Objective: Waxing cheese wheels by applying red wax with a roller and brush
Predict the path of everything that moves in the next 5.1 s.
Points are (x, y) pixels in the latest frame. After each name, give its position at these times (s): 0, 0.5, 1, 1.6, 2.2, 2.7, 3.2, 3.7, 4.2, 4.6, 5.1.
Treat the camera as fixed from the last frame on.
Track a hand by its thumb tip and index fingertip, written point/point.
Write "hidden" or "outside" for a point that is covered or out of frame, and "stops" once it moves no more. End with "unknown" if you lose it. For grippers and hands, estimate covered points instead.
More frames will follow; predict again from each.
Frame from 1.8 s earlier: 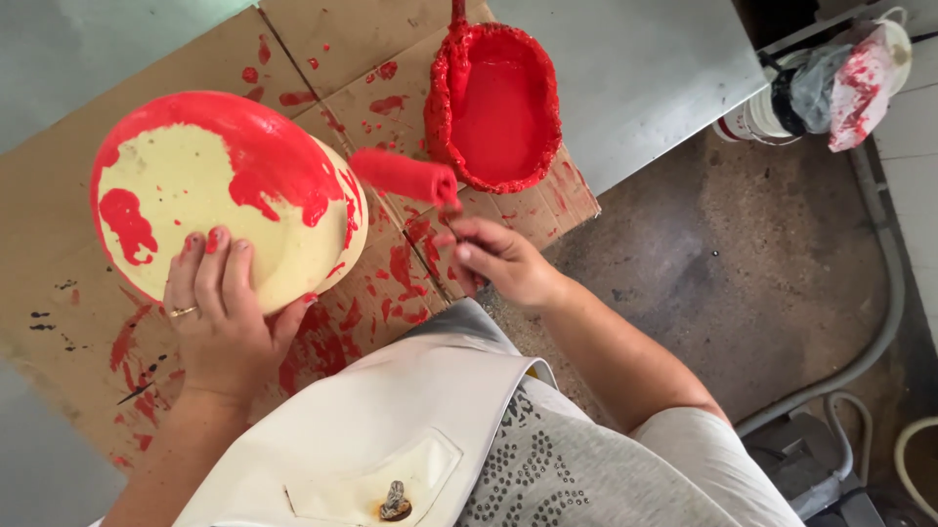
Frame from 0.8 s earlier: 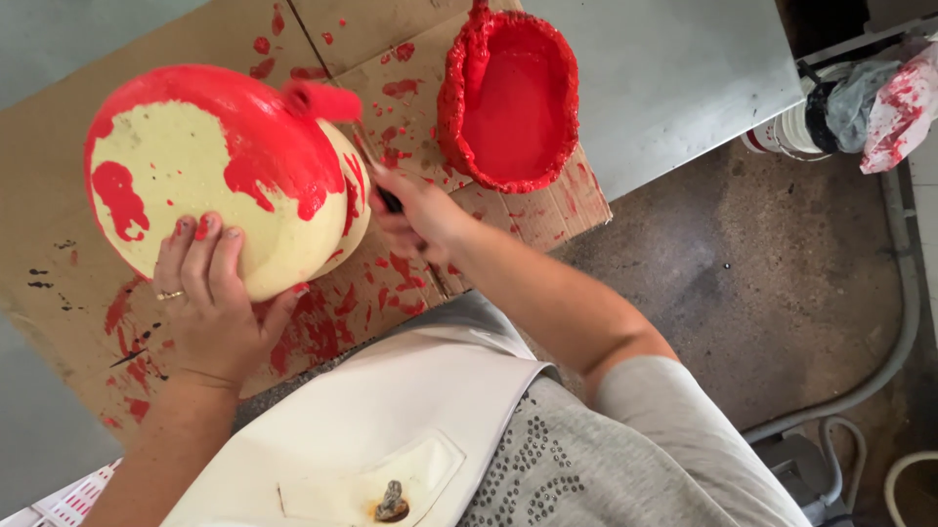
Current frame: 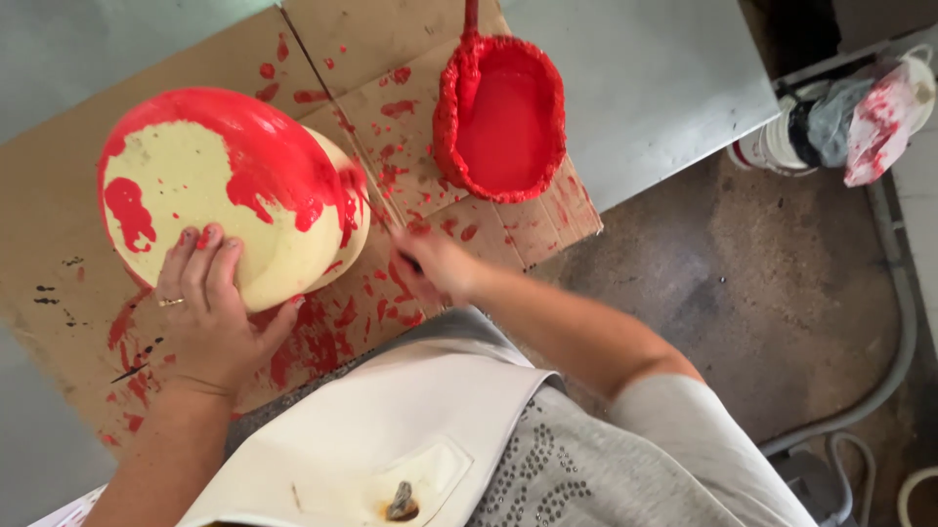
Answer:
small paint roller with red wax: (353, 183) (353, 182) (354, 196) (367, 198) (360, 173) (167, 96) (201, 138) (284, 160) (276, 203) (110, 149) (204, 161)
cheese wheel coated in red wax: (220, 198) (215, 190) (221, 191) (223, 176) (217, 193) stops
left hand: (293, 292)/(235, 243) (320, 266)/(247, 216) (313, 272)/(246, 222) (322, 253)/(267, 191) (285, 317)/(239, 273) (241, 392)/(213, 357) (225, 400)/(206, 364) (201, 414)/(186, 377) (200, 420)/(186, 383) (204, 419)/(192, 380) (195, 425)/(183, 393)
right hand: (396, 225)/(413, 276) (406, 235)/(409, 256) (400, 251)/(403, 293) (393, 246)/(406, 285) (431, 231)/(415, 240) (329, 106)/(308, 101) (353, 138)/(325, 138) (356, 154)/(419, 157) (398, 189)/(364, 180) (256, 145)/(260, 150) (353, 157)/(338, 196)

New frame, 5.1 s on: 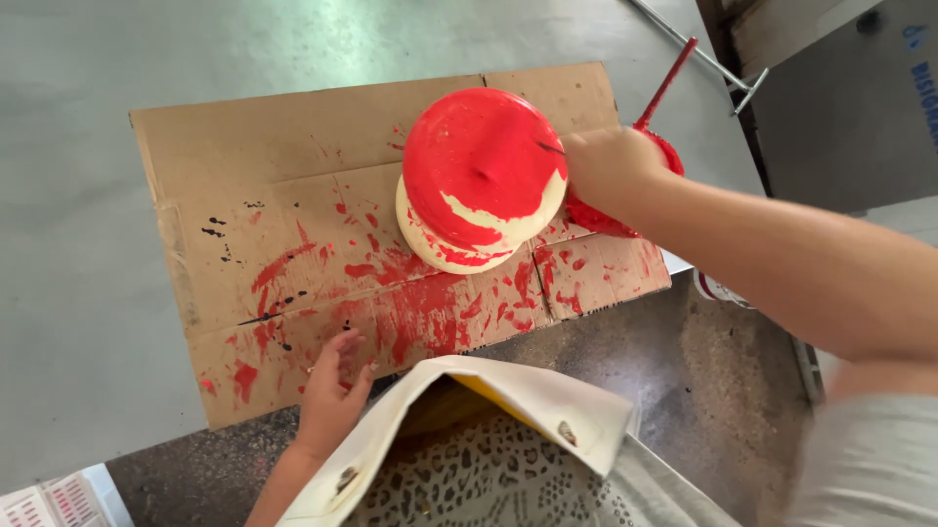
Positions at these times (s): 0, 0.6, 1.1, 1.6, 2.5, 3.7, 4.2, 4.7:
small paint roller with red wax: (495, 146) (579, 186) (530, 242) (471, 194) (517, 244) (548, 242) (456, 257) (565, 192)
left hand: (369, 365)/(360, 335) (355, 376)/(343, 341) (346, 382)/(336, 348) (340, 391)/(326, 352) (330, 398)/(314, 360) (317, 396)/(302, 358) (341, 380)/(331, 344) (371, 377)/(354, 341)
right hand: (615, 166)/(600, 187) (702, 209)/(669, 211) (595, 271)/(588, 294) (533, 228)/(536, 247) (565, 316)/(540, 309) (579, 296)/(578, 297) (502, 298)/(505, 297) (592, 242)/(586, 249)

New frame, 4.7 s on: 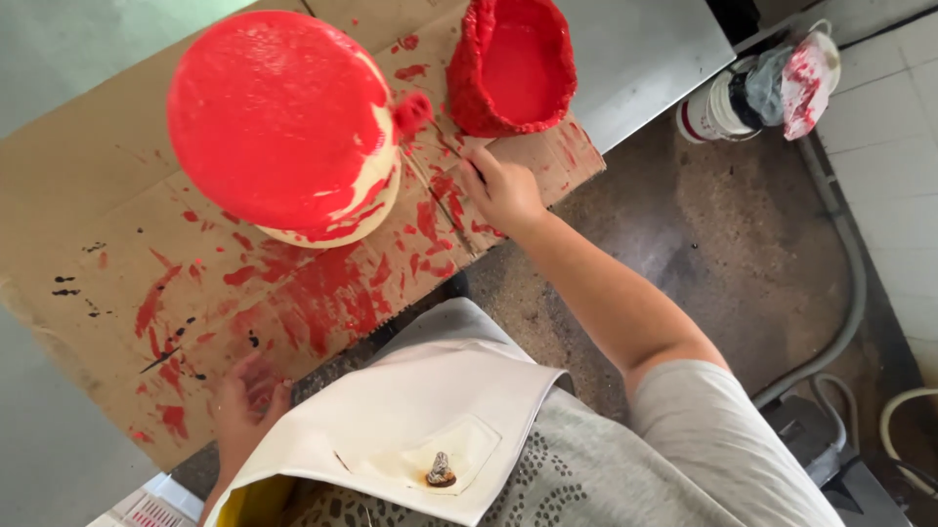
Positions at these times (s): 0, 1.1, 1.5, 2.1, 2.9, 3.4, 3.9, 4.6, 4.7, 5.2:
small paint roller with red wax: (412, 116) (402, 174) (402, 152) (396, 91) (332, 157) (401, 176) (388, 199) (317, 224) (300, 223) (434, 177)
left hand: (284, 386)/(256, 355) (351, 371)/(316, 352) (356, 367)/(322, 349) (349, 373)/(312, 352) (322, 371)/(295, 347) (312, 372)/(286, 345) (301, 375)/(280, 348) (268, 395)/(248, 367) (262, 391)/(240, 363) (255, 398)/(237, 370)
right hand: (465, 166)/(466, 173) (478, 182)/(490, 187) (469, 172)/(469, 198) (469, 165)/(454, 154) (413, 177)/(431, 184) (467, 196)/(486, 211) (446, 229)/(453, 230) (388, 228)/(382, 221) (370, 231)/(377, 221) (502, 218)/(496, 221)

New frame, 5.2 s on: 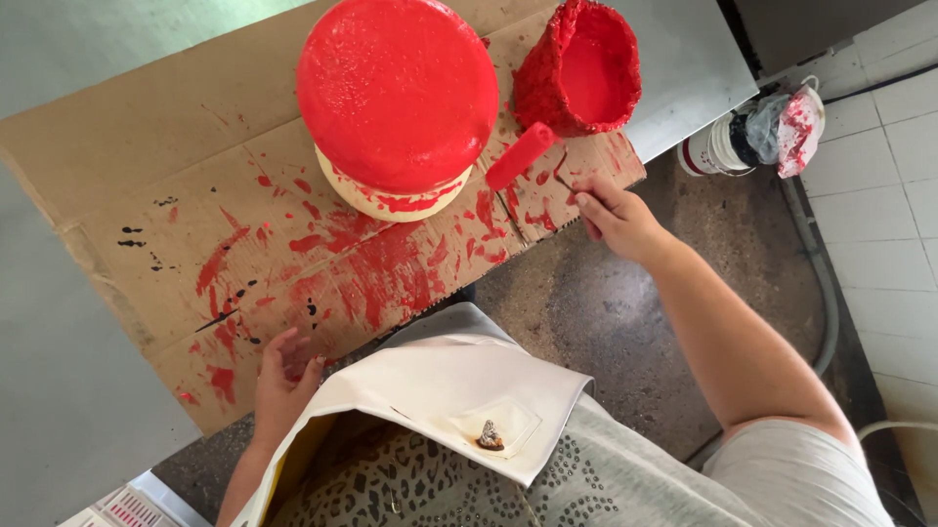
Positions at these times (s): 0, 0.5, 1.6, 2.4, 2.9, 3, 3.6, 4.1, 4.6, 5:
small paint roller with red wax: (520, 157) (490, 154) (490, 136) (524, 75) (510, 25) (510, 42) (510, 24) (509, 50) (519, 92) (510, 106)
cheese wheel coated in red wax: (397, 92) (397, 92) (397, 92) (397, 92) (397, 92) (397, 92) (397, 92) (397, 92) (392, 97) (425, 83)
left hand: (316, 360)/(298, 332) (334, 358)/(311, 332) (427, 325)/(390, 305) (444, 332)/(405, 315) (458, 323)/(425, 307) (455, 331)/(420, 314) (457, 329)/(424, 308) (353, 282)/(338, 275) (320, 93)/(326, 80) (348, 9)/(352, 40)
right hand: (581, 198)/(573, 202) (539, 209)/(529, 217) (561, 126)/(553, 128) (578, 119)/(571, 110) (552, 70)/(533, 68) (549, 114)/(532, 101) (539, 68)/(531, 102) (533, 109)/(537, 142) (551, 142)/(549, 179) (534, 155)/(540, 193)

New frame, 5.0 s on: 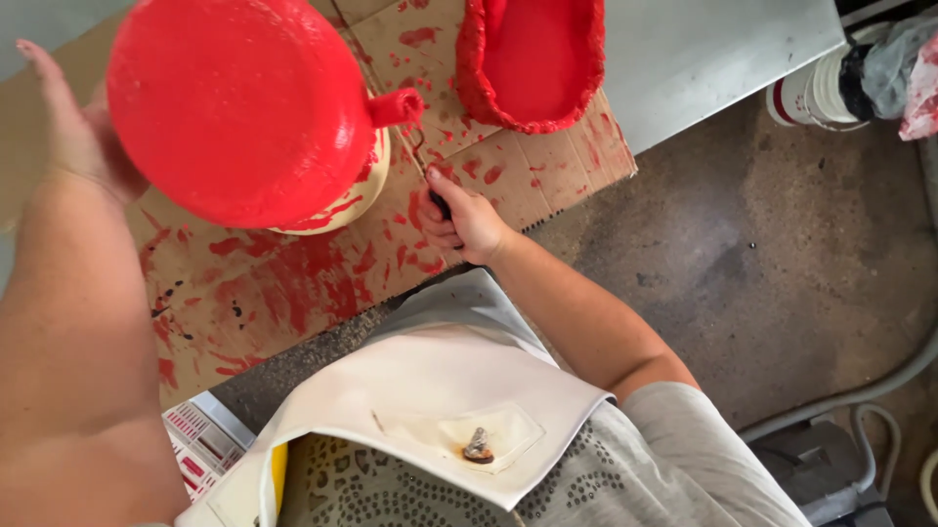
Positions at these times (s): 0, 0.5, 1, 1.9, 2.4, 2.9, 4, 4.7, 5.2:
small paint roller with red wax: (396, 108) (394, 124) (410, 139) (363, 107) (318, 162) (368, 168) (355, 287) (308, 261) (251, 262)
cheese wheel coated in red wax: (239, 102) (232, 116) (252, 138) (260, 136) stops
left hand: (19, 52)/(153, 46) (16, 176)/(129, 153) (136, 286)/(225, 230) (210, 397)/(236, 372) (213, 428)/(231, 404) (207, 439)/(225, 414) (218, 440)/(233, 417) (216, 438)/(232, 416) (220, 415)/(235, 394)
right hand: (433, 170)/(440, 216) (423, 182)/(439, 228) (439, 192)/(457, 237) (405, 178)/(414, 235) (359, 226)/(371, 276) (401, 247)/(430, 251) (398, 339)/(414, 366) (360, 313)/(374, 345) (304, 252)/(305, 229)

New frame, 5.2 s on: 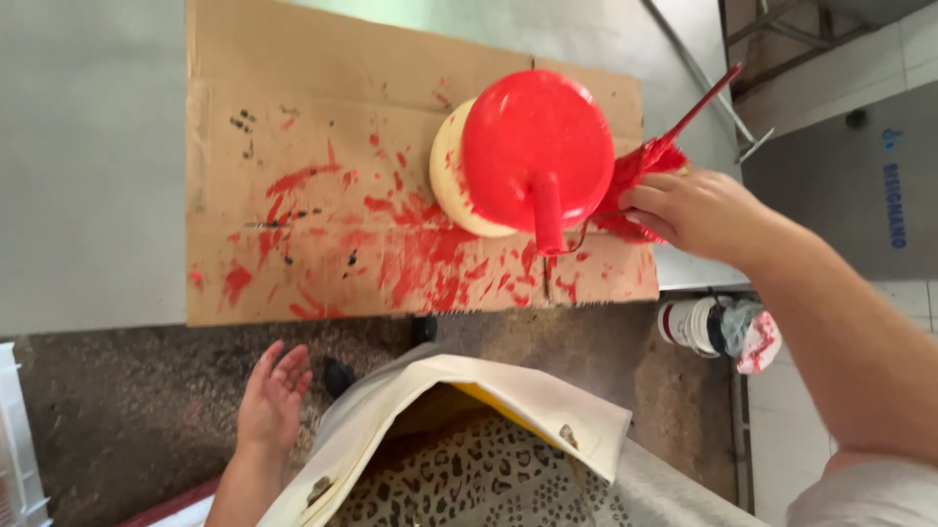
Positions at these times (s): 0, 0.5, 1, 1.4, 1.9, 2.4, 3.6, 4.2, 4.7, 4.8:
small paint roller with red wax: (547, 214) (515, 134) (546, 100) (612, 109) (585, 65) (638, 150) (523, 148) (516, 178) (700, 210) (681, 217)
left hand: (265, 359)/(279, 346) (310, 362)/(320, 348) (356, 315)/(360, 305) (383, 295)/(384, 288) (379, 315)/(384, 306) (390, 293)/(394, 287) (385, 300)/(390, 289) (385, 299)/(391, 289) (384, 291)/(397, 289) (393, 286)/(405, 284)
right hand: (632, 217)/(624, 207) (564, 120)/(599, 99) (587, 107)/(637, 119) (664, 113)/(671, 123) (632, 66)/(641, 73) (677, 195)/(705, 210) (580, 170)/(589, 187) (583, 208)/(601, 206) (699, 255)/(691, 280) (677, 258)/(669, 285)

